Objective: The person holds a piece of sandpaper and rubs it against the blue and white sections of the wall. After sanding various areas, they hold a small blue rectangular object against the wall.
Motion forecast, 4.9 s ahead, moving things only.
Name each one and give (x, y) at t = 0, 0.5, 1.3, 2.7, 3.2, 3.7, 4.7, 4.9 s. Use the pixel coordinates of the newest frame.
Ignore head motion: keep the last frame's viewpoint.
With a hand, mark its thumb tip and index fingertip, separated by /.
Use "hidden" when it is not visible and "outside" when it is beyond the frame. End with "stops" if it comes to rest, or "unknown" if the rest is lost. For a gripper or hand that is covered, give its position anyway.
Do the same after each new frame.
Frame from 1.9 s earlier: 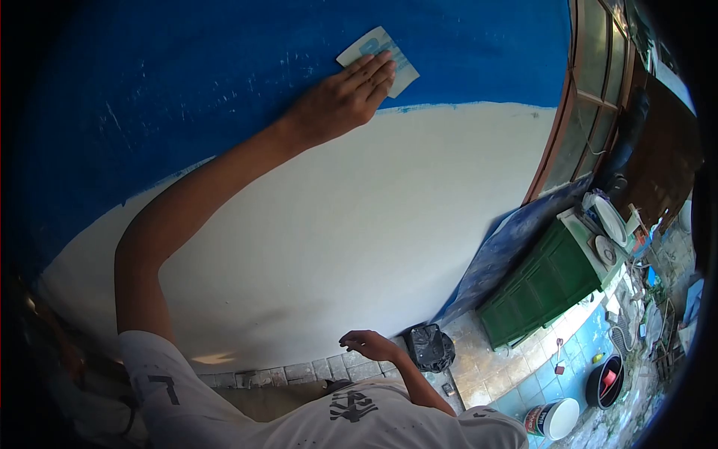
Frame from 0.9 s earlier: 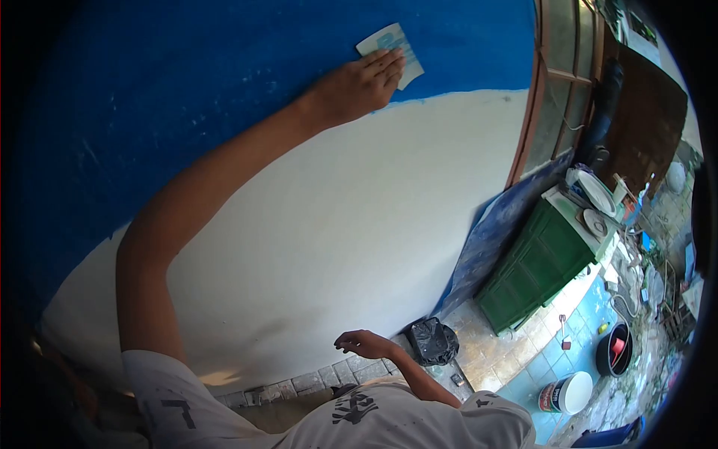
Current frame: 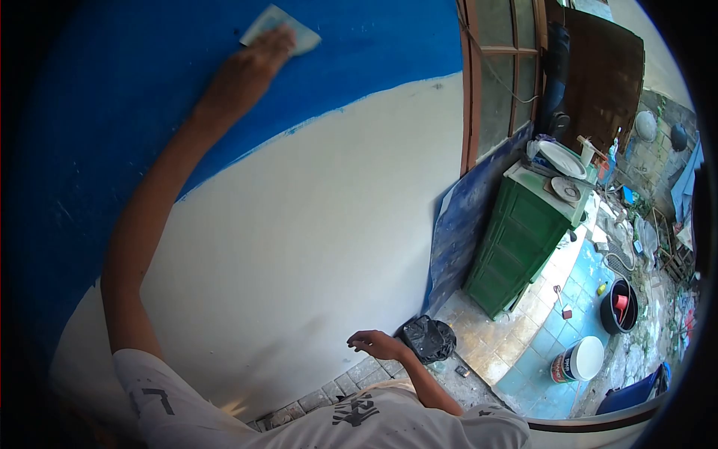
sandpaper sheet with blue print: (279, 33) (315, 60) (333, 48) (371, 57) (293, 13) (371, 49) (356, 29) (264, 17)
left hand: (278, 65)/(300, 48) (311, 81)/(331, 68) (325, 65)/(342, 50) (363, 66)/(378, 53) (295, 41)/(309, 22) (364, 65)/(378, 55) (344, 51)/(364, 39) (259, 47)/(286, 25)
right hand: (354, 344)/(349, 342) (351, 348)/(346, 346) (370, 342)/(365, 339) (371, 342)/(367, 339) (366, 338)/(362, 337) (369, 341)/(365, 340) (395, 340)/(390, 339) (385, 338)/(381, 337)

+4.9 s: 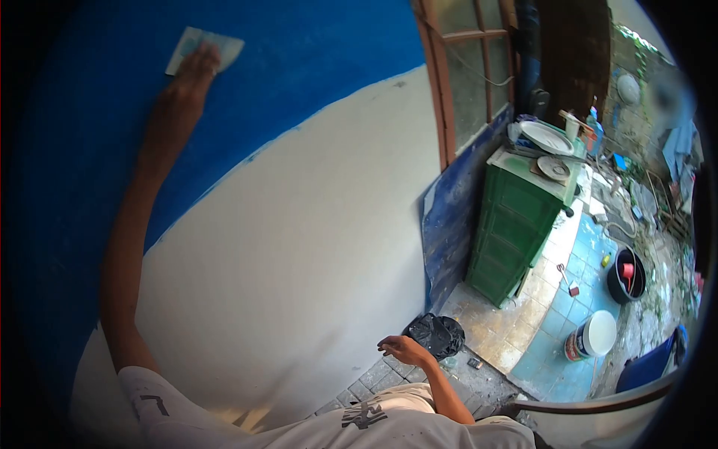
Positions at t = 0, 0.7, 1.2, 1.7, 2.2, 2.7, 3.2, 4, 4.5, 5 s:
sandpaper sheet with blue print: (204, 52) (202, 95) (168, 78) (137, 97) (164, 112) (214, 124) (207, 120) (238, 137) (203, 104) (185, 86)
left hand: (205, 82)/(226, 55) (198, 113)/(211, 90) (175, 111)/(187, 87) (157, 138)/(165, 112) (168, 149)/(181, 126) (200, 134)/(212, 111) (192, 130)/(205, 110) (230, 146)/(236, 131) (196, 127)/(205, 107) (196, 110)/(203, 82)
right hand: (383, 346)/(379, 345) (364, 354)/(362, 354) (366, 355)/(363, 354) (360, 358)/(357, 358) (356, 361)/(354, 361) (356, 359)/(353, 360) (358, 358)/(356, 358) stops

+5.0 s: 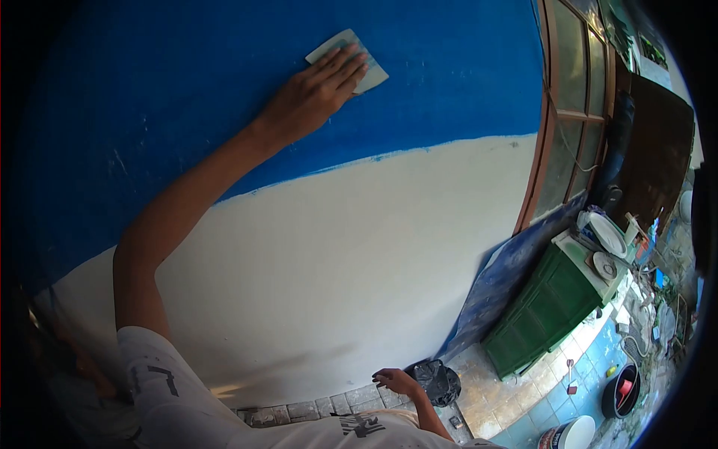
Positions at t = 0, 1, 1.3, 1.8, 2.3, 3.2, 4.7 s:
sandpaper sheet with blue print: (347, 62) (184, 95) (193, 88) (222, 85) (218, 109) (164, 105) (168, 144)
left hand: (348, 89)/(367, 67) (194, 128)/(206, 103) (205, 121)/(214, 94) (222, 112)/(238, 87) (198, 126)/(215, 97) (180, 132)/(181, 103) (159, 162)/(159, 137)
right hand: (376, 377)/(373, 376) (374, 387)/(372, 387) (371, 390)/(369, 391) (369, 391)/(367, 391) (371, 390)/(368, 390) (372, 390)/(369, 391) (366, 393)/(364, 394)

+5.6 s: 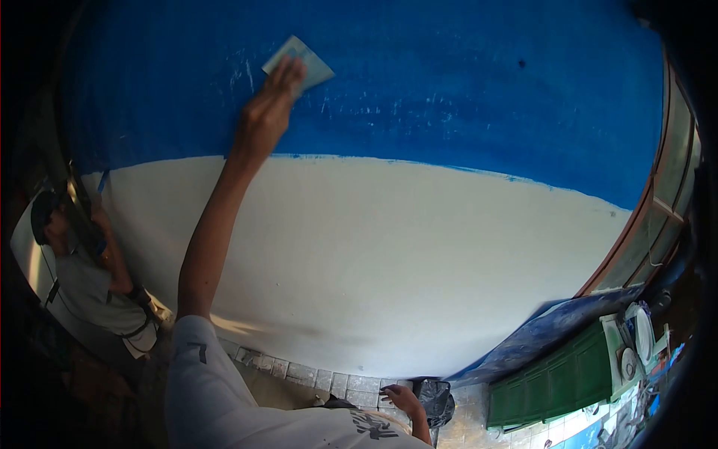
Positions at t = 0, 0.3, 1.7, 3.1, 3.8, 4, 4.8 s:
sandpaper sheet with blue print: (297, 65) (268, 47) (291, 44) (274, 66) (236, 89) (209, 82) (225, 120)
left hand: (291, 89)/(308, 69) (279, 79)/(292, 53) (294, 80)/(313, 54) (278, 98)/(281, 73) (236, 109)/(232, 86) (226, 110)/(219, 87) (223, 139)/(223, 117)
right hand: (385, 390)/(382, 390) (384, 391)/(381, 391) (377, 387)/(374, 387) (348, 320)/(348, 312) (336, 334)/(335, 328) (325, 334)/(323, 327) (297, 337)/(298, 333)

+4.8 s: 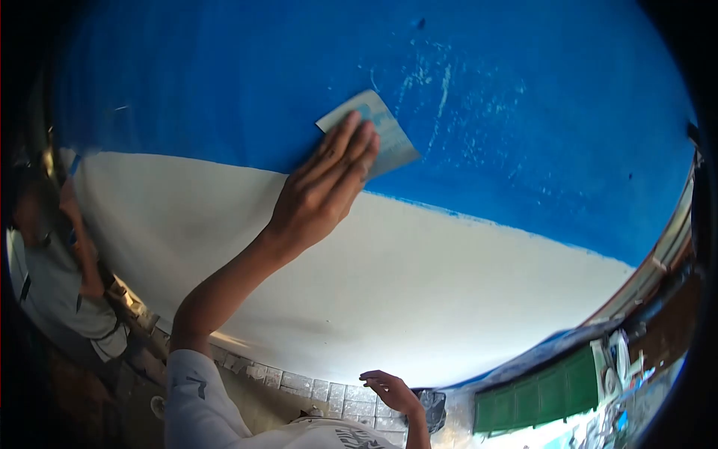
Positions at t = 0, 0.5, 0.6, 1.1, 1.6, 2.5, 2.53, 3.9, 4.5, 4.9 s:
sandpaper sheet with blue print: (367, 136) (339, 136) (355, 164) (333, 111) (352, 148) (382, 169) (377, 149) (382, 102) (379, 142) (371, 131)
left hand: (351, 162)/(373, 132) (326, 167)/(351, 144) (330, 177)/(358, 159) (324, 156)/(349, 131) (331, 173)/(359, 149) (348, 175)/(389, 162) (342, 158)/(383, 142) (356, 139)/(400, 130) (350, 165)/(390, 155) (346, 155)/(381, 137)
right hand: (368, 383)/(363, 376) (361, 394)/(358, 388) (360, 392)/(358, 386) (356, 396)/(353, 390) (357, 395)/(355, 389) (353, 391)/(350, 386) (352, 390)/(350, 386) (352, 397)/(351, 395) stops

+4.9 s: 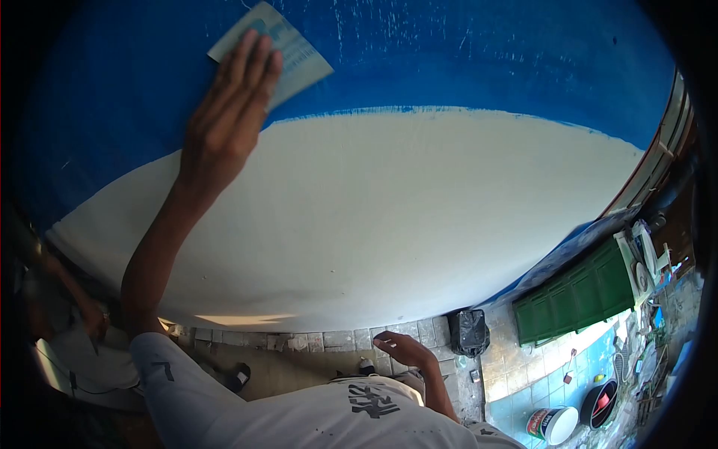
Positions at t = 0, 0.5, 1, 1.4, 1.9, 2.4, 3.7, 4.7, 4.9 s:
sandpaper sheet with blue print: (269, 55) (316, 106) (287, 42) (312, 82) (289, 37) (305, 25) (342, 22) (358, 48) (356, 6)
left hand: (257, 92)/(278, 55) (294, 117)/(334, 100) (281, 81)/(319, 54) (293, 103)/(336, 81) (277, 83)/(330, 64) (291, 69)/(342, 53) (308, 50)/(361, 42) (326, 60)/(381, 52) (326, 45)/(386, 33)

